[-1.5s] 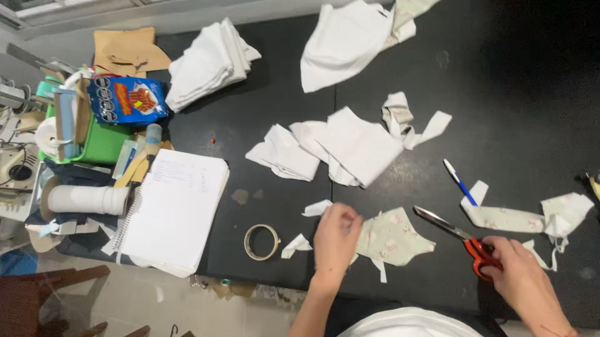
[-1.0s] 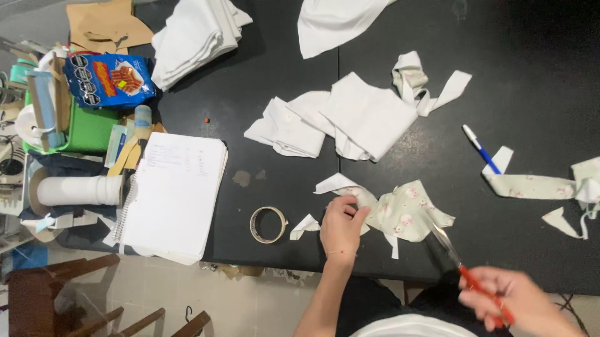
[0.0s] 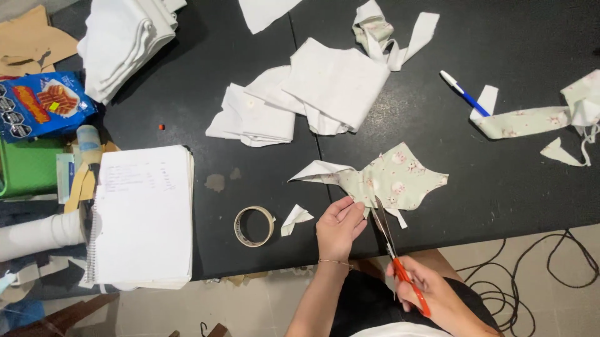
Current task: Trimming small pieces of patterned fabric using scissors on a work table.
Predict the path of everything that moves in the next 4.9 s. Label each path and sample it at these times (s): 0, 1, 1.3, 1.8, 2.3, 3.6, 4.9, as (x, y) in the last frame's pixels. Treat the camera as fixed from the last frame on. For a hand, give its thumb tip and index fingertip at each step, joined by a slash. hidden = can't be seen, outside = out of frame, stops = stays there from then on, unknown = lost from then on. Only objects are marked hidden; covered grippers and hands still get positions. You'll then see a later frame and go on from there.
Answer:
orange-handled scissors: (395, 259) (378, 229) (377, 223) (376, 216) (432, 270) (422, 232) (450, 267)
large green floral fabric piece: (384, 182) (382, 179) (383, 180) (382, 177) (386, 173) (390, 169) (389, 177)
left hand: (360, 204)/(354, 200) (365, 209)/(359, 203) (364, 210)/(356, 205) (341, 199)/(335, 193) (374, 205)/(374, 209) (397, 199)/(400, 212) (406, 207)/(395, 198)
right hand: (398, 284)/(389, 278) (366, 251)/(371, 250) (361, 243)/(371, 248) (363, 236)/(370, 241) (430, 289)/(428, 294) (414, 244)/(407, 250) (458, 296)/(452, 294)

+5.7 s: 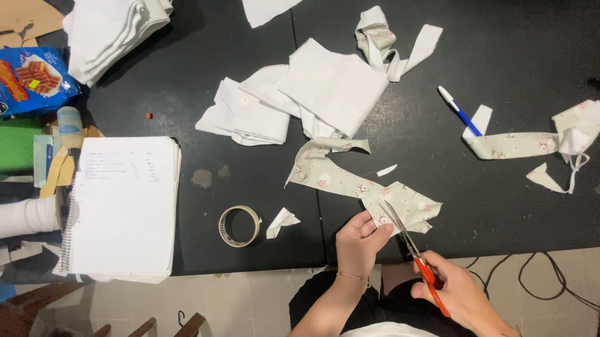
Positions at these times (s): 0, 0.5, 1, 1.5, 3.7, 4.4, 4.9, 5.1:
orange-handled scissors: (416, 256) (415, 257) (405, 247) (398, 244) hidden (420, 287) (402, 259) (403, 253)
large green floral fabric piece: (366, 190) (361, 191) (356, 187) (350, 186) (351, 176) (350, 186) (355, 186) (362, 187)
small rectangular floral fabric swatch: hidden hidden hidden (357, 216) (317, 60) stops
left hand: (391, 226)/(386, 210) (389, 229)/(383, 209) (375, 218)/(365, 203) (353, 207)/(356, 210) (363, 191)/(355, 188) (355, 197)/(341, 183) (359, 204)/(352, 201) (363, 209)/(362, 195)
right hand: (413, 291)/(416, 276) (407, 290)/(420, 284) (398, 281)/(412, 275) (399, 273)/(403, 268) unknown

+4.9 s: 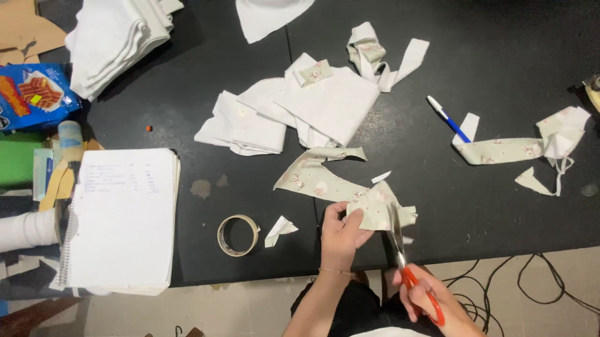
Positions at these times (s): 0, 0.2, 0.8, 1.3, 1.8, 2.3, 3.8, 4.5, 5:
orange-handled scissors: (402, 263) (402, 257) (403, 252) (409, 252) (409, 247) (416, 278) (383, 259) (373, 254) (384, 245)
large green floral fabric piece: (354, 193) (361, 194) (352, 193) (351, 193) (347, 192) (332, 186) stops
small pale green fabric swatch: hidden hidden hidden hidden hidden (359, 225) (339, 241) (337, 245) (253, 168)
left hand: (359, 210)/(351, 207) (363, 215)/(362, 201) (360, 215)/(359, 202) (382, 220)/(376, 207) (383, 225)/(378, 211) (363, 233)/(361, 231) (339, 240)/(342, 241) (338, 240)/(338, 243) (257, 162)/(254, 151)
right hand: (407, 278)/(392, 288) (402, 271)/(390, 277) (392, 275)/(398, 278) (400, 277)/(401, 275) (399, 275)/(403, 274) (430, 306)/(416, 303) (386, 297)/(399, 283) (376, 291)/(386, 277) (384, 290)/(384, 262)

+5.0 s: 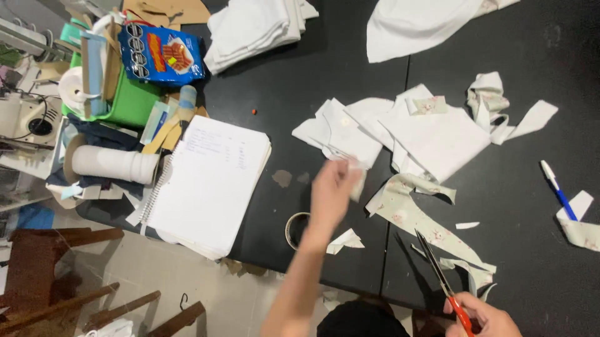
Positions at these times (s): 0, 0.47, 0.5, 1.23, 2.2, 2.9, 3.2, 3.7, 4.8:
orange-handled scissors: (449, 293) (448, 289) (448, 289) (446, 282) hidden outside outside outside (426, 292)
small pale green fabric swatch: (354, 178) (358, 117) (363, 116) (424, 242) (339, 107) (337, 114) stops
two-lobed floral fabric offcut: (469, 273) (469, 273) (469, 273) (469, 273) (469, 273) (477, 268) (481, 274) (457, 275) (445, 275)
left hand: (359, 173)/(357, 162) (352, 115)/(343, 111) (359, 122)/(349, 118) (428, 248)/(415, 236) (345, 106)/(348, 100) (441, 265)/(430, 262) (447, 281)/(449, 281) (406, 283)/(417, 286) (383, 208)/(386, 211)

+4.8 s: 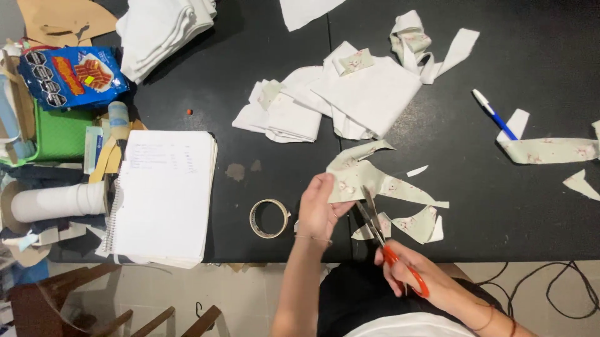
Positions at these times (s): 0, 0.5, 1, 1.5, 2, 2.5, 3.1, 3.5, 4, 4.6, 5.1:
orange-handled scissors: (384, 246) (388, 228) (388, 230) (377, 241) (363, 244) (361, 245) (362, 239) (359, 234) (356, 227) (437, 234) (500, 241)
large green floral fabric piece: (364, 181) (362, 182) (363, 180) (361, 187) (354, 191) (358, 192) (356, 191) (355, 191) (355, 189) (363, 192) (466, 145)
small tapered floral fabric piece: hidden hidden hidden hidden hidden hidden hidden hidden (339, 211) (286, 186) (286, 186)
left hand: (331, 176)/(336, 177) (352, 196)/(349, 179) (352, 196)/(349, 178) (344, 206)/(339, 192) (337, 215)/(330, 201) (337, 217)/(331, 204) (338, 218)/(333, 204) (337, 221)/(333, 206) (328, 223)/(326, 207) (350, 186)/(339, 190) (424, 143)/(440, 115)
right hand: (392, 261)/(380, 269) (386, 245)/(380, 244) (381, 253)/(386, 251) (370, 257)/(377, 264) (352, 264)/(366, 269) (348, 262)/(365, 271) (349, 260)/(364, 267) (345, 256)/(361, 261) (343, 251)/(357, 251) (436, 255)/(428, 256) (504, 234)/(485, 259)

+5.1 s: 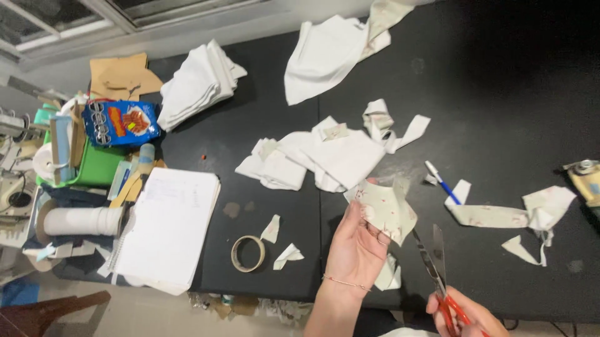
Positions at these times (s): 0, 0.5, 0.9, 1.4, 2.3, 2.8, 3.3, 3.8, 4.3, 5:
orange-handled scissors: (442, 293) (471, 276) (473, 291) (469, 303) (492, 308) (477, 299) (455, 284) (452, 281) (453, 280) (452, 274)
large green floral fabric piece: (384, 206) (430, 209) (425, 218) (420, 238) (428, 220) (433, 222) (427, 227) (428, 229) (431, 229) (435, 230)
left hand: (356, 201)/(370, 183) (410, 204)/(415, 188) (433, 234)/(418, 224) (420, 262)/(410, 234) (427, 229)/(420, 222) (426, 235)/(410, 219) (422, 246)/(408, 229) (423, 246)/(408, 230) (428, 252)/(416, 231) (430, 254)/(419, 229)
right hand: (445, 287)/(430, 309) (474, 303)/(451, 286) (474, 316)/(463, 308) (476, 335)/(473, 329) outside/(490, 332) (483, 323)/(473, 320) (456, 309)/(455, 307) (449, 311)/(457, 307) (446, 308)/(453, 302) (443, 302)/(455, 301)

